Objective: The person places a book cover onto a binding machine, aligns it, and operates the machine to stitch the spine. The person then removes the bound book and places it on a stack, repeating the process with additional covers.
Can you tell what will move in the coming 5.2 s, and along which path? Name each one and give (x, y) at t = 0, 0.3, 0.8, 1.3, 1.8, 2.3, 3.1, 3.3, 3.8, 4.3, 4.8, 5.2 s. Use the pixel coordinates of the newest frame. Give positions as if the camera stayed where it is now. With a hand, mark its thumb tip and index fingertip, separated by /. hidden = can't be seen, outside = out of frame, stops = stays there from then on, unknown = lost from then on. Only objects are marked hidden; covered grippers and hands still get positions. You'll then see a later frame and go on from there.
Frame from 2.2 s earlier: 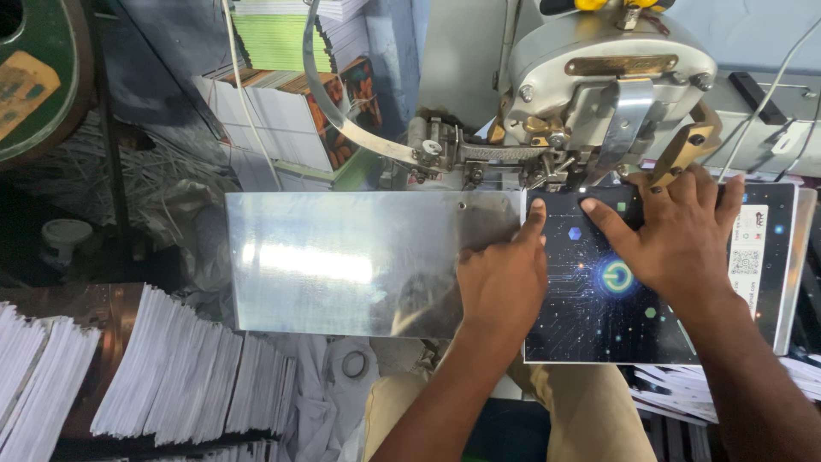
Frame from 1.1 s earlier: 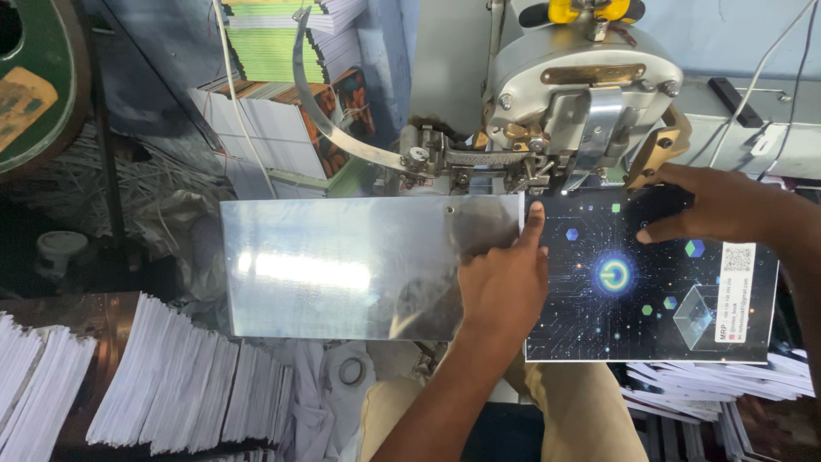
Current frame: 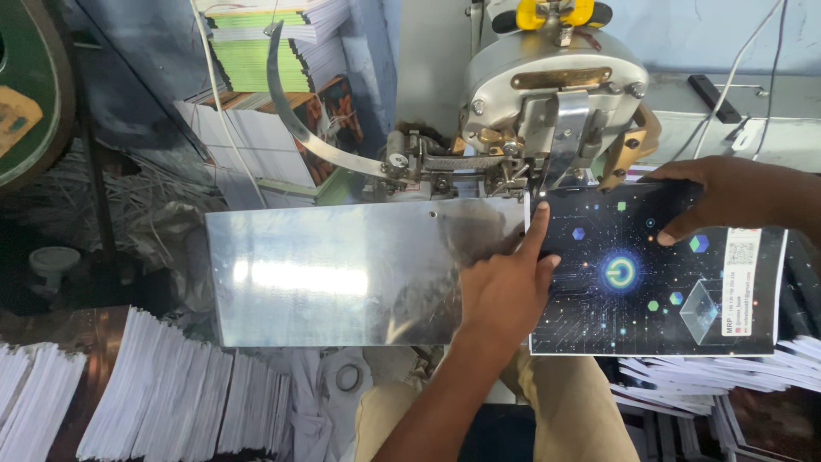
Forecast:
dark blue notebook with face artwork: (658, 268) (671, 261) (707, 257) (755, 232) (786, 145) (787, 164) (749, 231) (747, 233) (713, 226) (713, 222) (710, 226) (729, 222)
left hand: (555, 259)/(543, 198) (567, 261)/(530, 200) (570, 261)/(532, 204) (569, 265)/(536, 203) (566, 271)/(533, 209) (569, 272)/(538, 208) (554, 274)/(535, 214) (560, 251)/(550, 223) (614, 218)/(615, 252) (613, 222)/(615, 254) (612, 223)/(605, 260) (626, 221)/(620, 267)
right hand: (661, 247)/(654, 187) (681, 236)/(670, 184) (732, 221)/(721, 201) (771, 238)/(767, 226) (780, 248)/(778, 239) (789, 262)/(788, 255) (695, 272)/(700, 237) (673, 269)/(679, 237) (620, 258)/(640, 225) (654, 311)/(679, 287) (712, 330)/(688, 323) (726, 335)/(721, 308)

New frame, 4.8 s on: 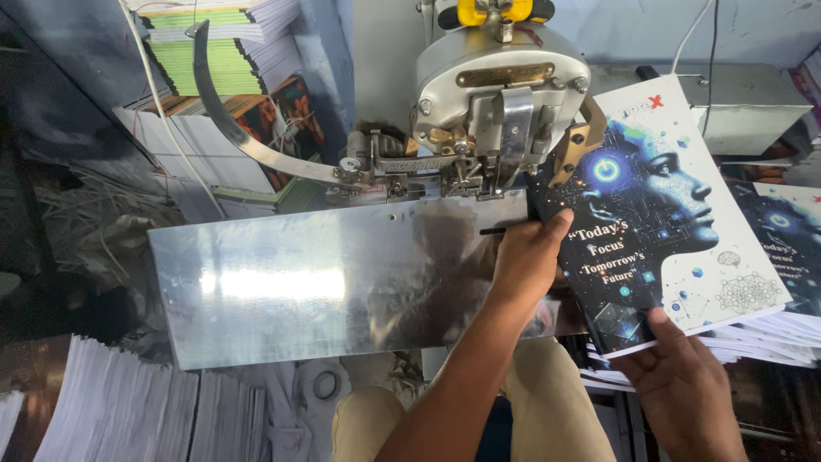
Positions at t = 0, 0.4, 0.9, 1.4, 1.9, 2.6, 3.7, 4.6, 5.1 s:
dark blue notebook with face artwork: (657, 214) (674, 210) (781, 204) (775, 242) (768, 253) (773, 246) (737, 249) (737, 249) hidden
left hand: (566, 216)/(562, 253) (578, 213)/(576, 259) (579, 212)/(578, 255) (582, 219)/(577, 260) (587, 227)/(577, 264) (588, 229)/(581, 265) (583, 246)/(582, 261) (464, 287)/(439, 237) (332, 289)/(301, 259)
right hand: (664, 316)/(643, 309) (677, 319)/(673, 293) (769, 329)/(756, 322) (766, 303)/(748, 308) (750, 312)/(727, 324) (768, 264)/(754, 278) (596, 228)/(604, 218) (480, 276)/(477, 245) (359, 284)/(348, 256)

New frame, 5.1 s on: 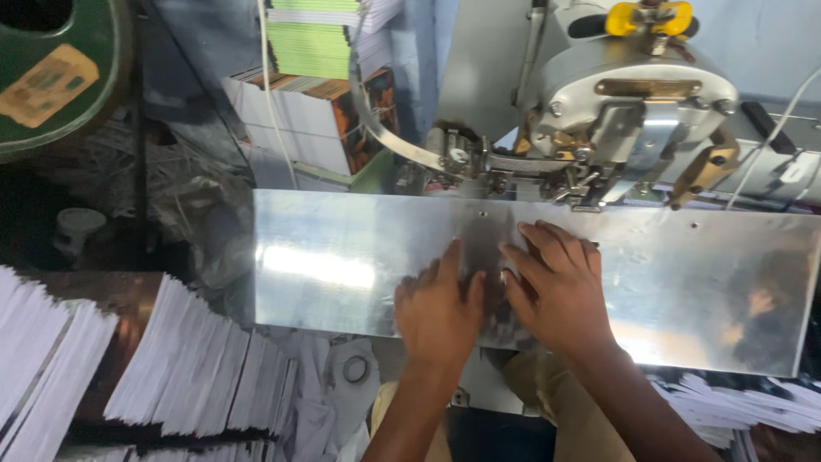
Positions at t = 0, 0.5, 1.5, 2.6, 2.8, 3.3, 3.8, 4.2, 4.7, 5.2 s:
dark blue notebook with face artwork: hidden outside outside outside outside outside (53, 292) (144, 280) (280, 263) (340, 276)
left hand: (477, 275)/(455, 239) (421, 274)/(406, 250) (220, 281)/(195, 248) (9, 343)/(19, 313) (58, 312)/(47, 299) (153, 312)/(151, 290) (207, 327)/(209, 304) (271, 349)/(249, 311) (295, 262)/(268, 227) (341, 239)/(340, 180)
right hand: (508, 276)/(506, 247) (455, 243)/(443, 207) (451, 219)/(461, 188) (450, 221)/(462, 188) (450, 219)/(461, 185) (388, 239)/(392, 221) (225, 268)/(208, 293) (274, 289)/(265, 277) (377, 293)/(364, 275) (435, 302)/(420, 286)

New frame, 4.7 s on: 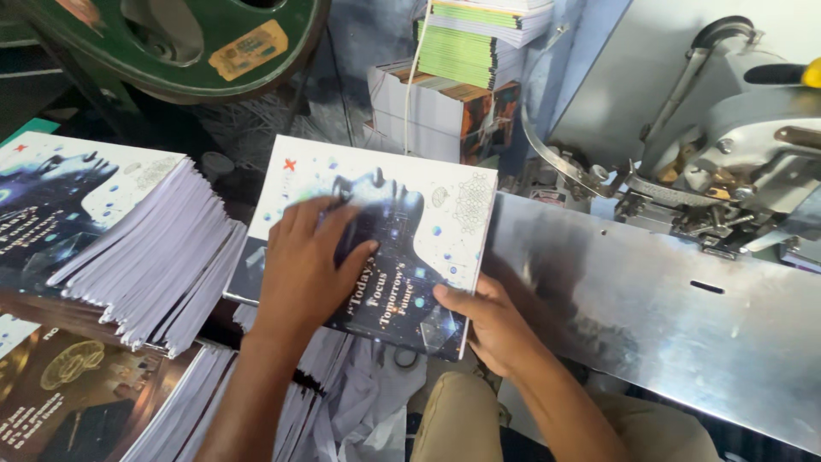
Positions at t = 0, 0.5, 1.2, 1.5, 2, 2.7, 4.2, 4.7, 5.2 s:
dark blue notebook with face artwork: (368, 244) (418, 267) (458, 279) (470, 276) (477, 278) (469, 275) (373, 212) (407, 234) (430, 245)
left hand: (370, 246)/(352, 207) (416, 231)/(424, 173) (449, 239)/(449, 200) (461, 245)/(457, 213) (392, 214)/(383, 196) (376, 281)/(376, 259) (245, 217)/(240, 206) (321, 169)/(322, 161) (364, 177)/(362, 174)
right hand: (442, 291)/(427, 271) (495, 311)/(478, 292) (523, 325)/(509, 308) (537, 323)/(524, 302) (545, 328)/(528, 306) (542, 326)/(527, 308) (461, 269)/(446, 254) (491, 229)/(477, 224) (512, 229)/(519, 266)

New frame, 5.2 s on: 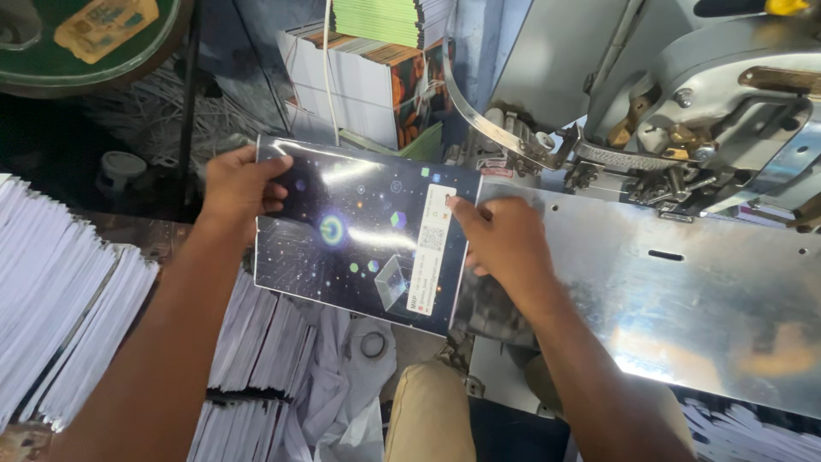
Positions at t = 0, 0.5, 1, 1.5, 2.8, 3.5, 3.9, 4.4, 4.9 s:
dark blue notebook with face artwork: (363, 234) (386, 244) (413, 253) (454, 262) (557, 283) (570, 283) (573, 283) (578, 284) (616, 290)
left hand: (287, 163)/(285, 160) (315, 168)/(282, 164) (343, 172)/(308, 169) (383, 179)/(357, 168) (469, 217)/(466, 190) (482, 220)/(480, 193) (482, 222)/(480, 195) (487, 222)/(485, 192) (525, 226)/(524, 197)
right hand: (454, 204)/(467, 241) (475, 208)/(491, 244) (512, 217)/(522, 246) (556, 225)/(568, 258) (672, 251)/(693, 272) (683, 260)/(712, 215) (690, 258)/(715, 216) (693, 259)/(718, 214) (697, 273)/(725, 209)

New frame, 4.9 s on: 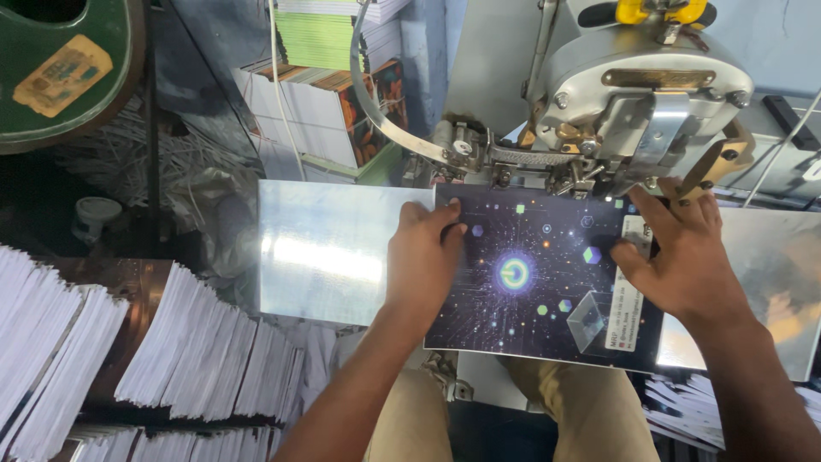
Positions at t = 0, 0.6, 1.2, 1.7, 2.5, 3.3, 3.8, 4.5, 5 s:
dark blue notebook with face artwork: (548, 276) (556, 278) (575, 277) (589, 280) (591, 283) (631, 285) (667, 288) (679, 287) (688, 288)
left hand: (460, 226)/(456, 199) (468, 229)/(464, 202) (487, 229)/(482, 203) (501, 231)/(498, 203) (504, 235)/(499, 207) (538, 238)/(534, 212) (566, 250)/(567, 218) (574, 250)/(576, 221) (582, 251)/(586, 221)
right hand: (619, 253)/(634, 193) (624, 255)/(639, 192) (638, 260)/(648, 194) (657, 261)/(671, 197) (659, 263)/(673, 197) (639, 243)/(659, 190) (620, 239)/(641, 195) (630, 240)/(652, 197) (638, 239)/(661, 199)

